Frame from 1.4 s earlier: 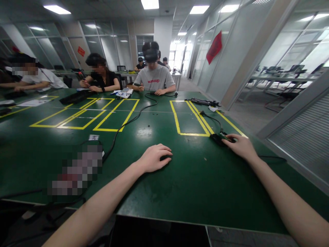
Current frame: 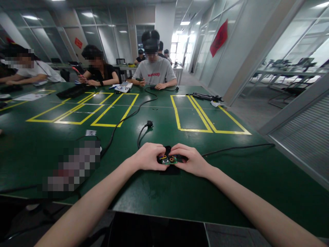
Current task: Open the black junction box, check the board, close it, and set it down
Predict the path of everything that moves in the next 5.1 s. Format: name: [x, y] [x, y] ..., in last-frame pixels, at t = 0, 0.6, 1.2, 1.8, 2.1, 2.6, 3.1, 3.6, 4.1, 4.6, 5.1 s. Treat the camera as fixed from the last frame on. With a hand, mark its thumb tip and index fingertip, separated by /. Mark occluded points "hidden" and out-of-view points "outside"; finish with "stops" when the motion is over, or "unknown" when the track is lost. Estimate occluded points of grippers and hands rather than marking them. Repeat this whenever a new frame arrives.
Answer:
left hand: [165, 165]/[158, 161] [166, 164]/[157, 157] [158, 156]/[158, 156] [157, 152]/[158, 152] [158, 153]/[158, 153] [158, 154]/[159, 154] [160, 157]/[159, 156] [159, 159]/[159, 160] [159, 155]/[160, 157] [158, 157]/[159, 158] [160, 148]/[160, 144]
right hand: [172, 161]/[168, 158] [171, 161]/[170, 156] [172, 160]/[171, 155] [171, 168]/[175, 152] [172, 161]/[173, 148] [174, 157]/[169, 150] [179, 156]/[179, 158] [177, 158]/[177, 159] [176, 153]/[179, 158] [178, 155]/[180, 157] [174, 149]/[174, 146]

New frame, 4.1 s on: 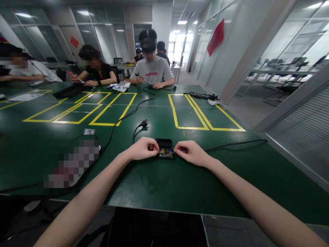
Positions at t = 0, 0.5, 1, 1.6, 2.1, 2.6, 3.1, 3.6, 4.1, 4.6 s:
black junction box with circuit board and cord: [166, 154] [166, 155] [165, 155] [165, 155] [167, 154] [166, 155] [171, 156] [172, 152] stops
black junction box lid: [164, 143] [164, 143] [164, 145] [165, 145] [167, 152] [166, 153] [171, 155] [170, 150] stops
left hand: [157, 153]/[158, 154] [156, 154]/[157, 155] [158, 146]/[158, 141] [159, 149]/[158, 145] [165, 154]/[162, 150] [171, 159]/[160, 156] [173, 164]/[171, 150] [164, 157]/[167, 151] [171, 155]/[166, 150] [170, 156]/[167, 151]
right hand: [174, 151]/[177, 155] [175, 152]/[178, 154] [172, 146]/[172, 144] [172, 147]/[171, 144] [170, 156]/[169, 153] [171, 155]/[168, 155] [172, 146]/[175, 155] [170, 158]/[169, 148] [171, 152]/[171, 148] [171, 154]/[173, 150]

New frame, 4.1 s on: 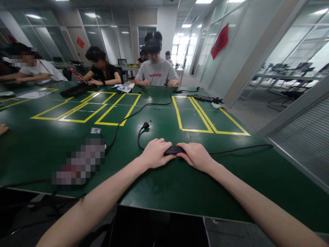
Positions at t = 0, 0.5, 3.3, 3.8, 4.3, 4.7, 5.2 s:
black junction box with circuit board and cord: [174, 151] [175, 153] [233, 135] [219, 137] [175, 163] [177, 156] [178, 158]
left hand: [175, 157]/[169, 152] [174, 157]/[170, 152] [171, 156]/[173, 154] [171, 156]/[173, 154] [179, 170]/[168, 161] [174, 169]/[171, 154] [174, 169]/[174, 151]
right hand: [175, 154]/[175, 150] [176, 155]/[177, 151] [234, 129]/[236, 131] [214, 137]/[217, 132] [171, 172]/[164, 161] [179, 160]/[180, 152] [183, 159]/[183, 158]

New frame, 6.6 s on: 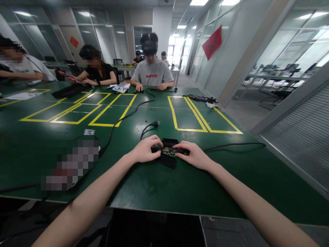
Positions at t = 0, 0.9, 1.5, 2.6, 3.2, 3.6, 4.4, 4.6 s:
left hand: [160, 152]/[163, 149] [158, 161]/[164, 155] [160, 148]/[166, 148] [160, 154]/[163, 154] [162, 150]/[162, 153] [161, 150]/[164, 141] [164, 154]/[167, 134] [164, 154]/[169, 138]
right hand: [176, 154]/[172, 150] [176, 153]/[172, 150] [180, 149]/[180, 150] [180, 151]/[182, 157] [179, 147]/[184, 153] [179, 144]/[176, 141] stops

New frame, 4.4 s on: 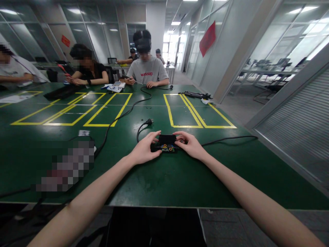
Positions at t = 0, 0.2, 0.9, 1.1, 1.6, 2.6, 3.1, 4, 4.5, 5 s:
black junction box with circuit board and cord: [168, 148] [168, 149] [168, 149] [168, 149] [167, 149] [167, 153] [167, 151] [168, 150] [171, 151] [187, 126]
black junction box lid: [167, 139] [168, 140] [168, 147] [167, 147] [167, 146] [167, 151] [167, 149] [168, 149] [171, 150] [187, 125]
left hand: [160, 151]/[163, 132] [160, 152]/[164, 136] [160, 153]/[162, 149] [160, 154]/[163, 149] [161, 154]/[162, 147] [168, 159]/[164, 151] [167, 152]/[162, 149] [168, 155]/[167, 147] [166, 155]/[165, 149] [165, 151]/[171, 139]
right hand: [175, 143]/[171, 136] [175, 143]/[172, 136] [174, 144]/[171, 146] [172, 153]/[170, 146] [172, 154]/[170, 146] [168, 157]/[166, 150] [169, 156]/[162, 145] [170, 148]/[170, 146] [170, 157]/[172, 150] [187, 128]/[195, 131]

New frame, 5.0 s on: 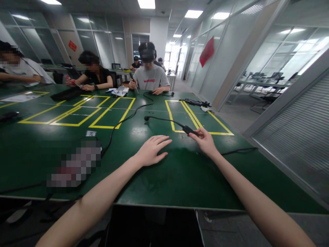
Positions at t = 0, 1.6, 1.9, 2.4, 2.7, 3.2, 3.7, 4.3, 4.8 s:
black junction box with circuit board and cord: [189, 131] [224, 136] [224, 138] [223, 137] [221, 136] [172, 151] [166, 157] stops
black junction box lid: [189, 130] [228, 134] hidden hidden hidden hidden hidden hidden hidden
left hand: [167, 153]/[174, 142] [166, 156]/[169, 152] [166, 156]/[169, 153] [166, 156]/[168, 153] [166, 156]/[168, 154] [168, 158]/[168, 149] [162, 159]/[164, 154] stops
right hand: [188, 133]/[196, 135] [233, 134]/[230, 134] [227, 132]/[231, 131] [223, 132]/[226, 135] [215, 135]/[221, 136] [169, 155]/[168, 150] [175, 154]/[171, 154] [173, 157]/[170, 156] [173, 157]/[170, 155]

